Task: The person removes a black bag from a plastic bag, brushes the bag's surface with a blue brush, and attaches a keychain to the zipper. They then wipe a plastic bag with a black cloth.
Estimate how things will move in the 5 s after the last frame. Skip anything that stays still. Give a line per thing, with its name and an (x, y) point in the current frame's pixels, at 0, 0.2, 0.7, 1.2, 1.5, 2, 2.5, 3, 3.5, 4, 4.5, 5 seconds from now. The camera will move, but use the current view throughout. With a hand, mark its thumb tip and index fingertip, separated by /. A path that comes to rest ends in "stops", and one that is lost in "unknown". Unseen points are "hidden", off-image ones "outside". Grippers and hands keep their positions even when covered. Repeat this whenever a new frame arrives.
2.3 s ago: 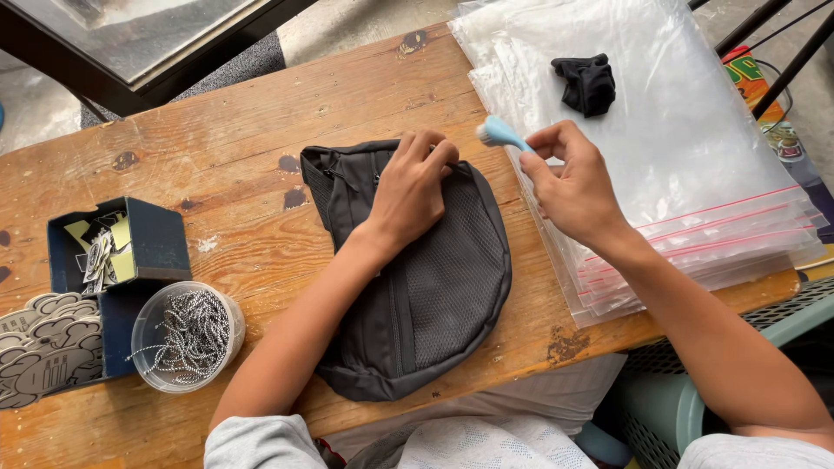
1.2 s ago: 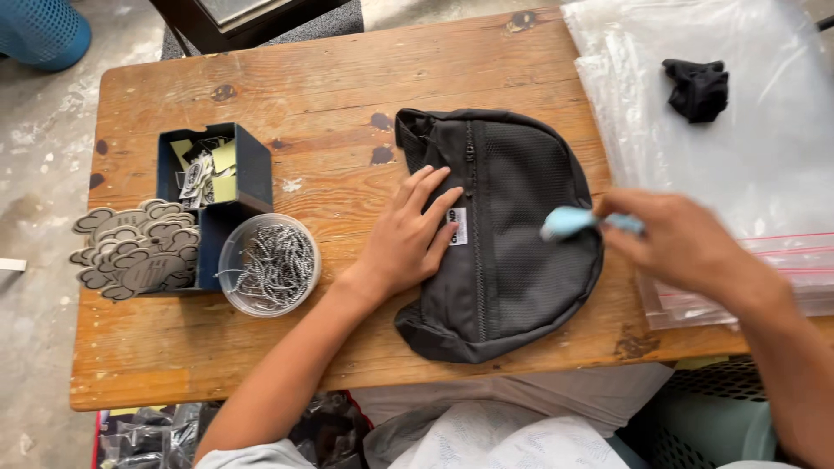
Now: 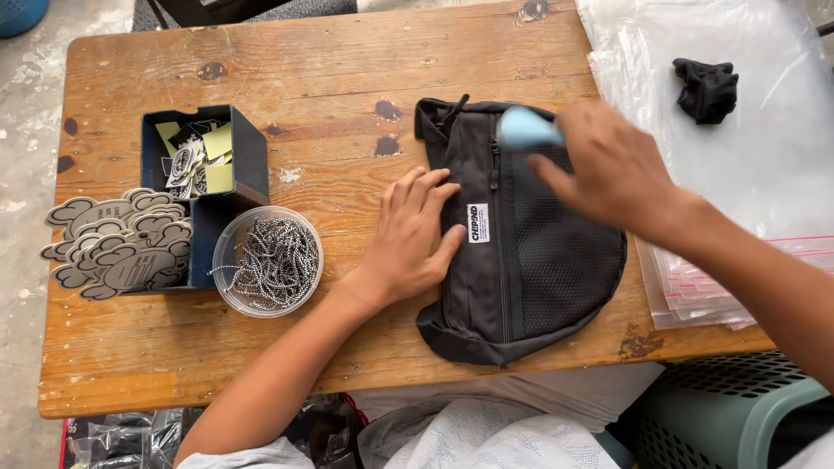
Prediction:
black crescent shoulder bag: (521, 232) (523, 225) (520, 172) (493, 214) (488, 218) (481, 214) stops
light blue brush: (541, 129) (510, 104) (647, 147) (747, 162) (722, 182) hidden hidden hidden hidden hidden (742, 192) (742, 192)
skull and crossbones tag: hidden hidden hidden hidden hidden hidden hidden hidden hidden (18, 327) (374, 226) (579, 201)
silver ball chain: hidden hidden hidden hidden hidden hidden hidden hidden hidden hidden (504, 232) (638, 220)
left hand: (461, 231)/(457, 189) (472, 240)/(473, 195) (487, 248)/(489, 203) (477, 262)/(493, 201) (468, 255)/(471, 215) (234, 356)/(241, 342) (149, 351)/(170, 339) (56, 330)/(59, 317) (37, 355)/(36, 339) (26, 372)/(2, 355) (379, 243)/(338, 255) (585, 218)/(579, 224)
right hand: (534, 164)/(564, 147) (504, 140)/(531, 116) (632, 179)/(660, 181) (760, 186)/(762, 173) (723, 187)/(726, 166) (342, 270)/(346, 258) (281, 242)/(283, 231) (131, 227)/(112, 195) (119, 262)/(106, 238) (90, 250)/(85, 238) (478, 152)/(453, 155) (635, 205)/(636, 193)

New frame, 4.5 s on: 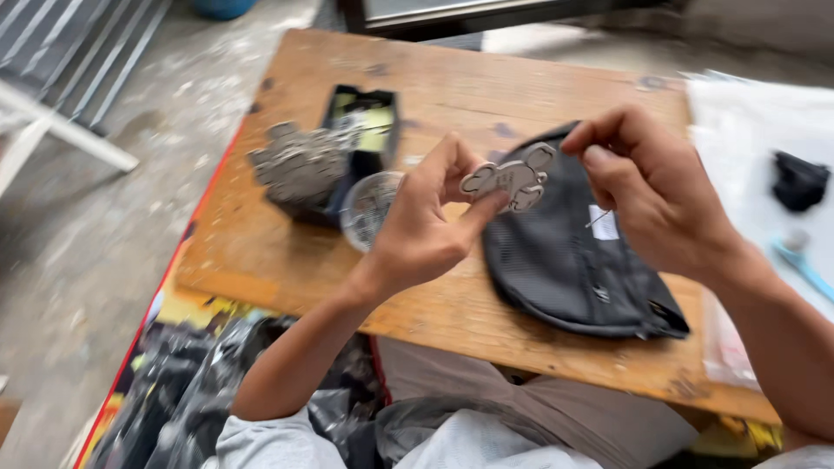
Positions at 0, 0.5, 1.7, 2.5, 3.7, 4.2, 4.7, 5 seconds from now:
skull and crossbones tag: (509, 179) (659, 225) (653, 273) (638, 275) (636, 284) stops
silver ball chain: (598, 218) (709, 253) (656, 273) (642, 274) (657, 294) (659, 296) (683, 289) (683, 286)
left hand: (506, 194)/(479, 192) (662, 237)/(654, 245) (657, 276)/(628, 269) (637, 285)/(623, 274) (635, 302)/(670, 264) (657, 294)/(676, 273) (669, 293)/(678, 285) (673, 286)/(676, 281)
right hand: (595, 151)/(573, 150) (708, 240)/(712, 229) (662, 273)/(652, 270) (647, 277)/(646, 268) (673, 286)/(669, 282) (674, 289)/(673, 283) (689, 290)/(693, 277) (697, 290)/(702, 273)

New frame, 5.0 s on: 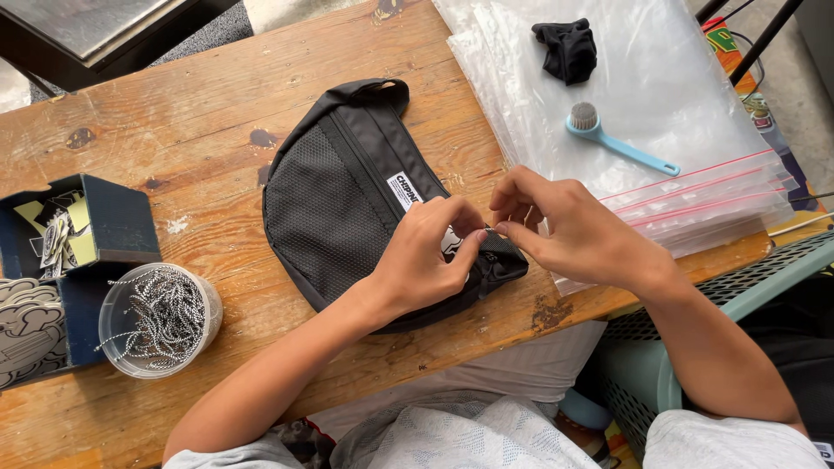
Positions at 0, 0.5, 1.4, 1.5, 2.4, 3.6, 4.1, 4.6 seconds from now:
skull and crossbones tag: (452, 245) (446, 247) (448, 256) (448, 255) (406, 237) (451, 250) (451, 247) (450, 259)
silver ball chain: (490, 231) (483, 237) (490, 237) (491, 236) (490, 234) (492, 238) (485, 241) (477, 243)
left hand: (484, 234)/(482, 230) (480, 235)/(480, 237) (480, 233)/(486, 234) (480, 234)/(488, 234) (471, 231)/(484, 239) (484, 232)/(485, 241) (482, 230)/(481, 239) (466, 217)/(479, 210)
right hand: (504, 228)/(498, 211) (501, 278)/(498, 257) (513, 243)/(500, 243) (512, 236)/(503, 236) (510, 221)/(489, 232) (491, 249)/(515, 236) (488, 252)/(492, 254) (501, 231)/(509, 239)

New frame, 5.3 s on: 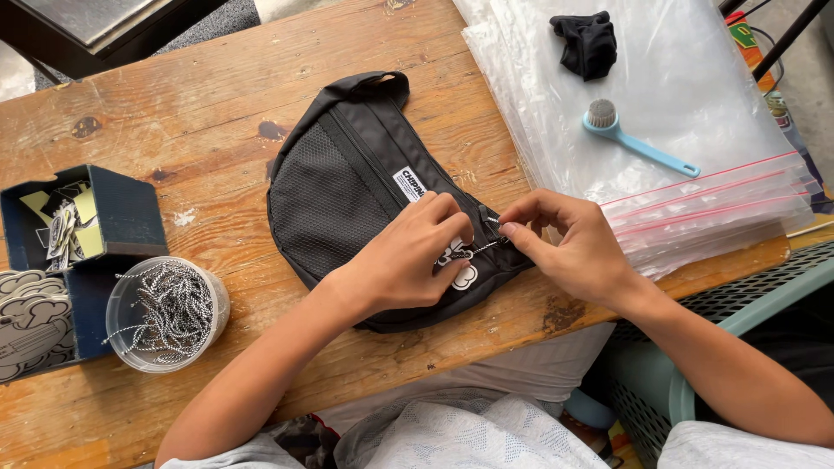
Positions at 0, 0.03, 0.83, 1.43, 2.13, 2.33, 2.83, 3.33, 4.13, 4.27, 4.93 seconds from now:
skull and crossbones tag: (455, 261) (456, 261) (469, 261) (464, 259) (467, 259) (467, 258) (468, 260) (476, 265) (470, 260) (473, 262) (466, 257)
silver ball chain: (486, 242) (487, 242) (487, 226) (480, 227) (474, 232) (476, 239) (473, 236) (477, 238) stops
left hand: (464, 265)/(464, 248) (462, 264)/(462, 248) (487, 238)/(476, 236) (476, 243)/(472, 223) (478, 240)/(468, 221) (476, 244)/(473, 225) (471, 246)/(465, 228) (477, 243)/(487, 233) (477, 237)/(479, 239) (476, 241)/(480, 240) (467, 235)/(469, 244)
right hand: (509, 227)/(504, 222) (509, 227)/(504, 222) (497, 229)/(495, 224) (491, 225)/(488, 221) (485, 233)/(477, 238) (484, 235)/(476, 238) (480, 237)/(481, 239) (488, 239)/(495, 244) (492, 231)/(496, 236) (493, 232)/(496, 238) (491, 235)/(501, 242)

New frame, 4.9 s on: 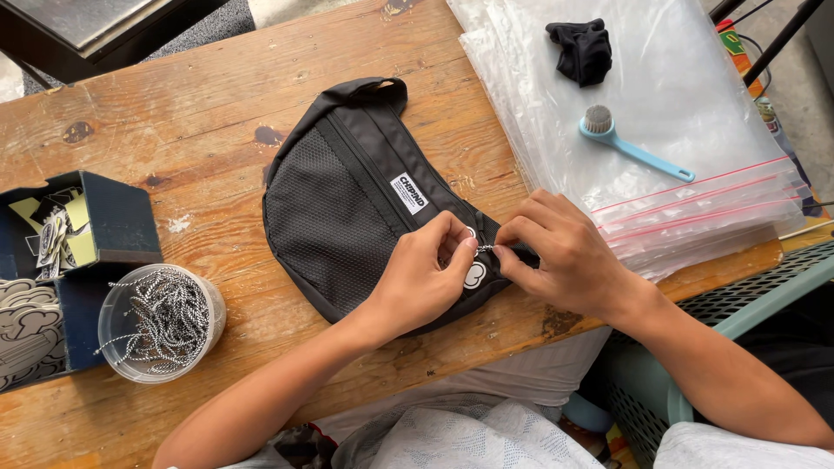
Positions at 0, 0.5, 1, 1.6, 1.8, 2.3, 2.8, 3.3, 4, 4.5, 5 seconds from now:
skull and crossbones tag: (469, 263) (470, 256) (468, 255) (470, 256) (472, 261) (464, 251) (475, 265) (475, 264) (476, 267) (477, 267) (450, 259)
left hand: (470, 241)/(471, 249) (484, 247)/(489, 245) (487, 250)/(492, 248) (479, 245)/(483, 249) (478, 246)/(483, 251) (486, 251)/(485, 254) (481, 242)/(485, 249) (483, 243)/(484, 251) (481, 236)/(484, 240) (473, 240)/(476, 244) (464, 242)/(463, 220)
right hand: (494, 241)/(505, 248) (490, 247)/(492, 260) (496, 237)/(495, 260) (491, 243)/(491, 246) (496, 244)/(490, 251) (498, 244)/(497, 251) (492, 247)/(495, 248) (494, 245)/(496, 251) (502, 234)/(502, 238) (499, 249)/(493, 250) (468, 278)/(466, 236)

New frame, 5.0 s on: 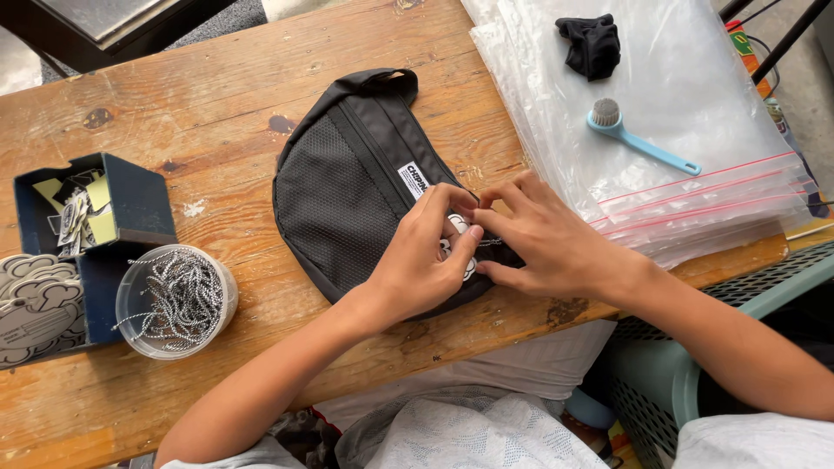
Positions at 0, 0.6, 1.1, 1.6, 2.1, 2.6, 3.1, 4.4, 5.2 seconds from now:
black crescent shoulder bag: (371, 195) (371, 195) (384, 189) (645, 224) outside (813, 380) (819, 386) (819, 386) hidden
light blue brush: (639, 142) (639, 142) (639, 142) (639, 142) (639, 142) (639, 142) (639, 142) (667, 138) (625, 182)
crumpled black cloth: (590, 46) (590, 46) (590, 46) (590, 46) (590, 46) (590, 46) (590, 46) (456, 127) (351, 136)
clear zip plastic bag: (636, 99) (636, 99) (636, 99) (636, 99) (636, 99) (636, 99) (636, 99) (514, 167) (393, 184)
skull and crossbones tag: (459, 245) (417, 264) (404, 257) (534, 251) outside (800, 336) hidden (780, 342) hidden
silver ball chain: (489, 242) (455, 254) (443, 270) (509, 298) (816, 367) hidden hidden hidden hidden
left hand: (473, 227)/(472, 206) (463, 358)/(476, 319) (412, 341)/(416, 300) (482, 270)/(471, 258) outside (766, 354)/(779, 310) (618, 222)/(641, 209) (400, 259)/(418, 258) (303, 214)/(285, 164)
right hand: (477, 265)/(475, 224) (394, 183)/(408, 154) (387, 78)/(382, 59) outside outside outside (831, 288)/outside (675, 160)/(697, 147) (338, 178)/(336, 136)

